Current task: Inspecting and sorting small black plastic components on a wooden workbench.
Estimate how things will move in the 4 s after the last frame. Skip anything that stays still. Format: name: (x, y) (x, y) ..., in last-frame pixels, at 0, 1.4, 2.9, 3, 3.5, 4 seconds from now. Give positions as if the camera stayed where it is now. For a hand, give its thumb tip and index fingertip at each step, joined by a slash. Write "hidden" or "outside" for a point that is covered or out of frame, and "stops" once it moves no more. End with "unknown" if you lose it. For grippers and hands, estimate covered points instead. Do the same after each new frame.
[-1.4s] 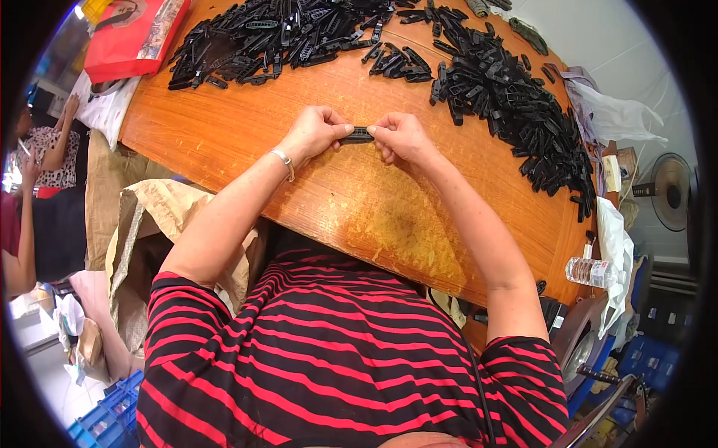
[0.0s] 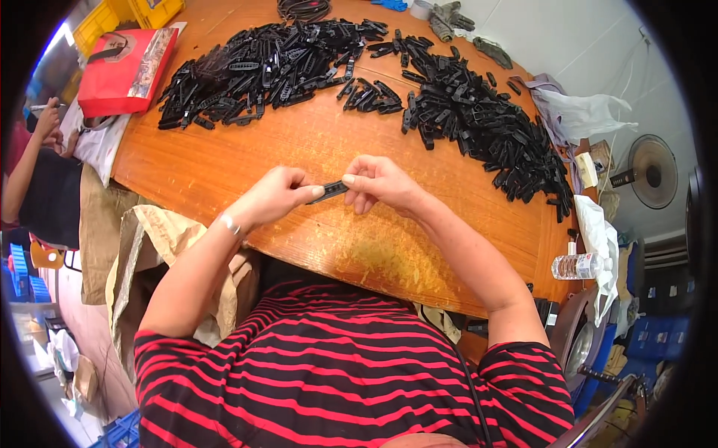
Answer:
black plastic clip: hidden (349, 141) (354, 185) (353, 185) (311, 199) hidden
left hand: (319, 192)/(306, 199) (340, 146)/(336, 137) (346, 177)/(335, 179) (344, 176)/(333, 177) (291, 194)/(277, 188) (159, 273)/(156, 271)
right hand: (344, 176)/(348, 181) (351, 193)/(358, 185) (365, 180)/(371, 183) (364, 181)/(372, 182) (386, 172)/(391, 175) (397, 126)/(408, 120)

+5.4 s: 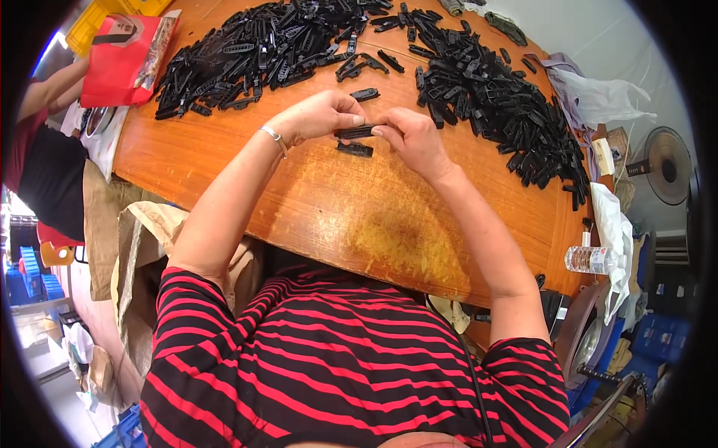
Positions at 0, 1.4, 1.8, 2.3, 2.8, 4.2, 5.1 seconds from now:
black plastic clip: (356, 132) (353, 169) (354, 192) stops
black plastic clip: hidden hidden hidden (343, 81) (358, 80) (358, 135) (352, 159)
left hand: (365, 120)/(361, 124) (353, 158)/(335, 154) (351, 82)/(343, 72) (339, 92)/(329, 87) (373, 103)/(365, 99) (349, 130)/(339, 131) (347, 77)/(342, 66)
right hand: (376, 127)/(378, 117) (368, 167)/(385, 172) (367, 101)/(363, 92) (352, 124)/(360, 126) (375, 89)/(366, 91) (368, 129)/(379, 136) (413, 79)/(416, 73)

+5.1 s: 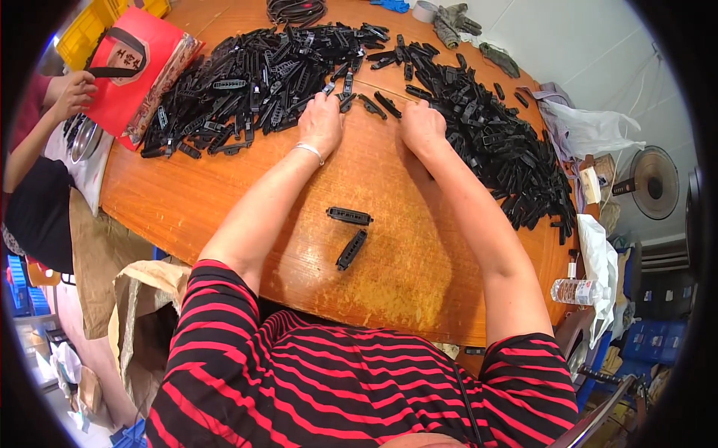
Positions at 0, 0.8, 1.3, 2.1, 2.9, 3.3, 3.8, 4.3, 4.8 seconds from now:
black plastic clip: hidden (341, 128) (348, 145) (351, 169) (348, 191) stops
black plastic clip: hidden (366, 119) (366, 119) (366, 119) (366, 119) (367, 116) (373, 120) (366, 153) (363, 156)
left hand: (341, 117)/(335, 105) (332, 133)/(323, 129) (342, 154)/(331, 144) (345, 153)/(337, 152) (346, 168)/(337, 167) (368, 130)/(356, 125) (360, 131)/(353, 133) (361, 139)/(354, 139) (354, 142)/(346, 144)
right hand: (407, 120)/(410, 113) (370, 169)/(370, 169) (368, 147)/(369, 137) (360, 160)/(368, 162) (366, 186)/(377, 190) (397, 164)/(395, 153) (366, 138)/(370, 132) (375, 148)/(379, 156) (368, 149)/(380, 155)

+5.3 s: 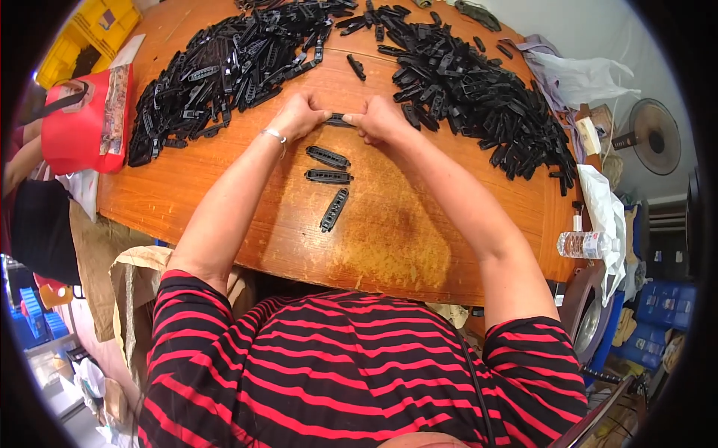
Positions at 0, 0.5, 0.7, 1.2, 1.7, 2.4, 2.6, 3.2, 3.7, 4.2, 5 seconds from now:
black plastic clip: (339, 120) (339, 150) stops
black plastic clip: hidden (296, 71) (305, 69) (315, 77) (337, 104) (340, 122) (345, 122) (343, 138) stops
black plastic clip: (356, 67) (356, 67) (356, 67) (356, 67) (356, 67) (356, 67) (356, 67) (353, 66) (338, 76) (347, 102) (346, 107)
left hand: (327, 114)/(313, 114) (291, 82)/(284, 69) (295, 79)/(289, 69) (308, 86)/(304, 74) (337, 107)/(337, 88) (339, 110)/(328, 110) (341, 112)/(328, 110) (345, 85)/(347, 75) (332, 81)/(331, 72) (351, 93)/(344, 90) (346, 96)/(333, 97)
right hand: (342, 119)/(358, 127) (404, 128)/(417, 117) (400, 123)/(411, 112) (348, 115)/(353, 116) (353, 99)/(357, 104) (348, 115)/(358, 121) (349, 117)/(361, 128) (412, 120)/(416, 114) (349, 110)/(345, 105) (357, 94)/(362, 98) (355, 101)/(359, 106)

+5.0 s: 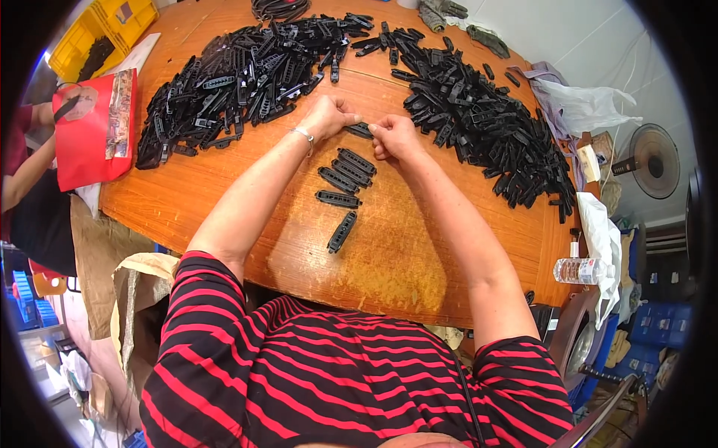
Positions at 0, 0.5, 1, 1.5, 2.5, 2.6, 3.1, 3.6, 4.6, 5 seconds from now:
bunch of black plastic clips: hidden hidden (357, 169) (339, 180) (170, 235) (136, 288) hidden hidden hidden hidden
pile of slotted black plastic parts: (236, 84) (236, 84) (236, 84) (236, 84) (236, 84) (236, 84) (236, 84) (241, 81) (259, 90) (261, 87)
left hand: (361, 119)/(347, 118) (359, 121)/(343, 115) (361, 216)/(354, 141) (336, 210)/(332, 161) (187, 262)/(137, 218) (163, 310)/(112, 275) (156, 292)/(152, 285) (169, 101)/(163, 99) (221, 106)/(207, 103) (161, 157)/(151, 152)
right hand: (369, 125)/(373, 130) (368, 126)/(381, 131) (369, 176)/(365, 133) (362, 191)/(347, 146) (187, 257)/(169, 211) (158, 305)/(139, 264) outside (342, 405)/(317, 435) (345, 204)/(339, 199) (382, 122)/(374, 117)

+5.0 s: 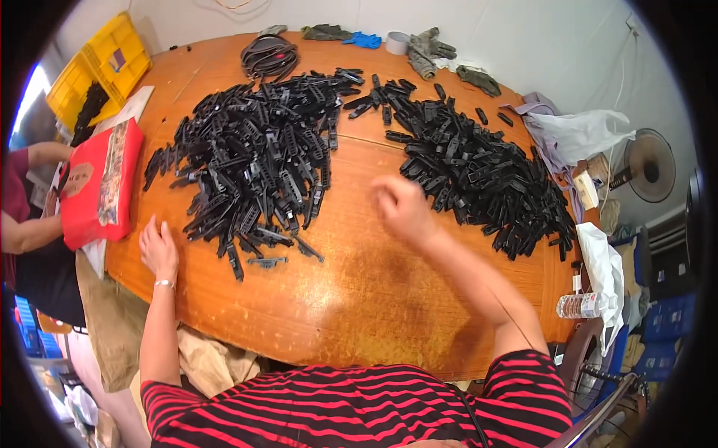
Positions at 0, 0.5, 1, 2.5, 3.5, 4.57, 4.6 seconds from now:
pile of slotted black plastic parts: (256, 157) (256, 157) (256, 157) (267, 162) (251, 171) stops
pile of black plastic covers: (482, 174) (477, 164) (477, 166) (492, 178) (463, 173) (463, 200) (463, 203)
left hand: (161, 225)/(151, 217) (192, 218)/(185, 202) (195, 219)/(189, 203) (198, 216)/(192, 199) (188, 218)/(185, 202) stops
right hand: (379, 191)/(370, 186) (393, 88)/(395, 86) (381, 96)/(390, 90) (317, 95)/(318, 89) (427, 97)/(438, 89) (467, 108)/(475, 106) (469, 110)/(477, 109)

